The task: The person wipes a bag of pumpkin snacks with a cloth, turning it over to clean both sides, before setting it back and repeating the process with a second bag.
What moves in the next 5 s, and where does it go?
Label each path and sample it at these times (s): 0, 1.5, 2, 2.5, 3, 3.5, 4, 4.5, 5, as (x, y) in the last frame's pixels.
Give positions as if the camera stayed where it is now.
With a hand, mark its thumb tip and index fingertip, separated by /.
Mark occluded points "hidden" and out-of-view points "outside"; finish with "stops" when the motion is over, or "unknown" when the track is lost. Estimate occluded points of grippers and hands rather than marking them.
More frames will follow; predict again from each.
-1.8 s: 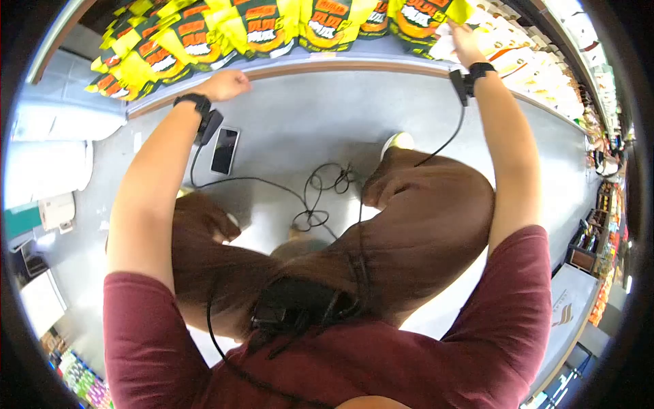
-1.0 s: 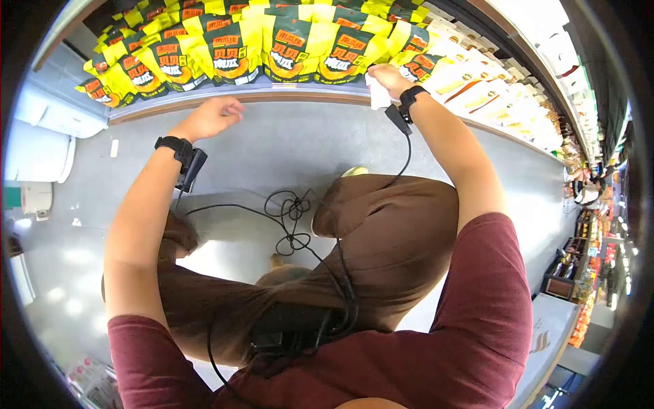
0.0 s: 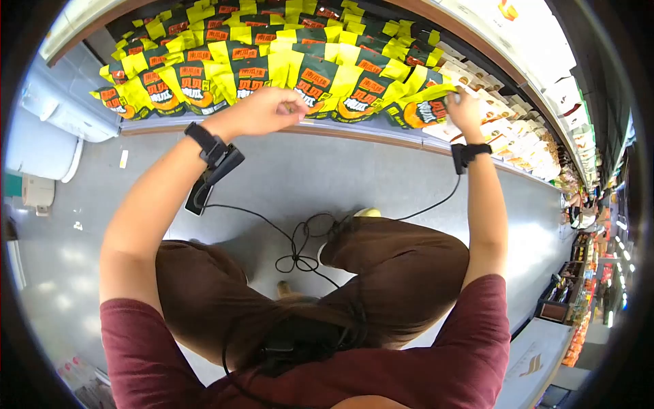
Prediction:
yellow-green pumpkin snack bag: (421, 108) hidden outside outside outside outside outside outside outside
white cloth: (443, 128) hidden hidden outside outside (166, 136) (177, 122) outside (247, 21)
left hand: (300, 118)/(306, 113) outside (207, 47)/outside outside unknown
right hand: (450, 93)/(454, 88) outside unknown

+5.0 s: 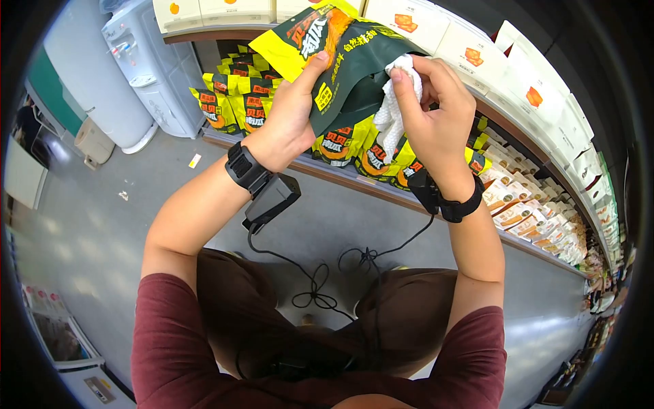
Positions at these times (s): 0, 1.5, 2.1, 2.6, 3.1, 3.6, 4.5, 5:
yellow-green pumpkin snack bag: (335, 56) (320, 38) (345, 52) (358, 76) (378, 127) (375, 129) (381, 123) (368, 85)
white cloth: (395, 102) (435, 106) (467, 85) (385, 102) (416, 81) (385, 85) (420, 96) (366, 100)
left hand: (326, 55)/(344, 60) (341, 53)/(343, 42) (351, 82)/(346, 54) (355, 113)/(349, 87) (368, 156)/(369, 95) (365, 159)/(360, 96) (363, 153)/(360, 90) (355, 119)/(344, 77)
right hand: (395, 76)/(405, 69) (445, 56)/(451, 43) (495, 50)/(488, 44) (378, 105)/(381, 91) (416, 66)/(420, 51) (383, 95)/(385, 80) (416, 75)/(421, 64) (363, 119)/(366, 105)

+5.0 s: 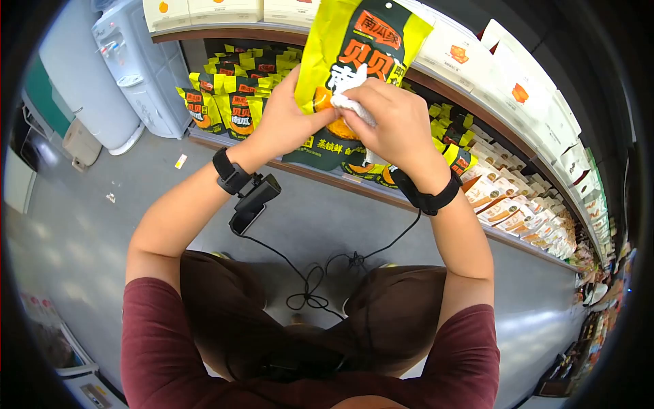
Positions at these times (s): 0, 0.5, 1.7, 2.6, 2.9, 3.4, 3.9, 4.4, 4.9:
yellow-green pumpkin snack bag: (353, 80) (361, 84) (356, 73) (356, 61) (372, 55) (379, 86) (346, 143) (345, 101) (326, 74)
white cloth: (350, 94) (434, 66) (443, 81) (448, 72) (372, 95) (402, 83) (429, 74) (452, 66) (324, 88)
left hand: (340, 113)/(330, 72) (341, 114)/(337, 84) (328, 101)/(335, 70) (336, 107)/(335, 73) (311, 83)/(345, 54) (329, 158)/(349, 66) (317, 166)/(341, 127) (338, 116)/(336, 87) (295, 61)/(314, 69)
right hand: (348, 114)/(351, 99) (430, 58)/(434, 51) (463, 50)/(450, 40) (454, 47)/(450, 42) (475, 50)/(417, 34) (412, 68)/(408, 48) (384, 130)/(374, 101) (440, 58)/(451, 55) (328, 135)/(323, 120)

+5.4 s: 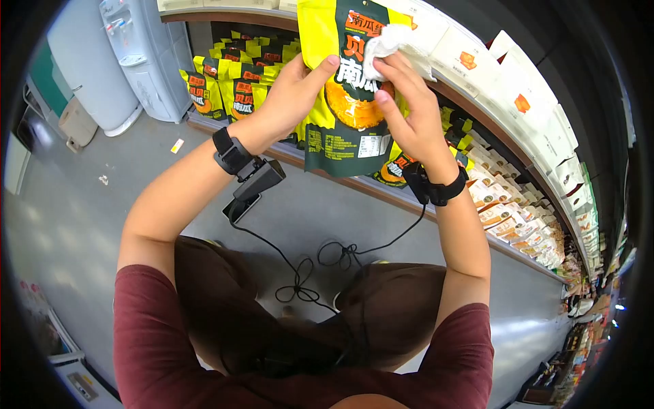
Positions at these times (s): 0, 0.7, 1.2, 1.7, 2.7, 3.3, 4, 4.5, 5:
yellow-green pumpkin snack bag: (347, 82) (359, 108) (352, 112) (372, 112) (364, 117) (351, 126) (349, 122) (349, 119) (356, 119)
white cloth: (391, 51) (394, 64) (361, 69) (385, 47) (368, 72) (356, 75) (369, 70) (362, 72) (400, 58)
left hand: (336, 57)/(344, 58) (363, 108)/(356, 77) (356, 111)/(352, 80) (357, 95)/(366, 71) (346, 107)/(357, 99) (348, 128)/(351, 107) (357, 123)/(363, 89) (351, 129)/(352, 99) (358, 128)/(359, 96)
right hand: (378, 94)/(378, 64) (366, 104)/(374, 60) (340, 120)/(344, 85) (363, 103)/(367, 61) (361, 115)/(354, 97) (350, 119)/(343, 95) (352, 113)/(349, 101) (346, 125)/(346, 100) (371, 105)/(378, 72)

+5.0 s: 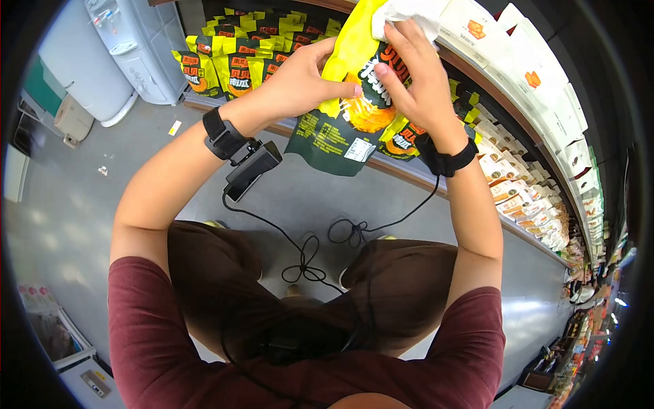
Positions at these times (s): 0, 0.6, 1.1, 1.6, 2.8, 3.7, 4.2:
yellow-green pumpkin snack bag: (360, 84) (355, 55) (338, 31) (358, 60) (381, 121) (438, 154) (452, 150)
white cloth: (407, 17) (420, 12) (390, 34) (422, 41) (468, 143) (465, 174) hidden
left hand: (362, 92)/(363, 60) (348, 60)/(341, 28) (323, 37)/(312, 15) (343, 70)/(338, 33) (363, 133)/(372, 102) (322, 152)/(334, 125) (323, 154)/(328, 137)
right hand: (377, 68)/(383, 32) (376, 65)/(402, 20) (351, 95)/(373, 45) (415, 52)/(420, 46) (445, 109)/(446, 87) (457, 148)/(459, 143) (478, 149)/(478, 146)

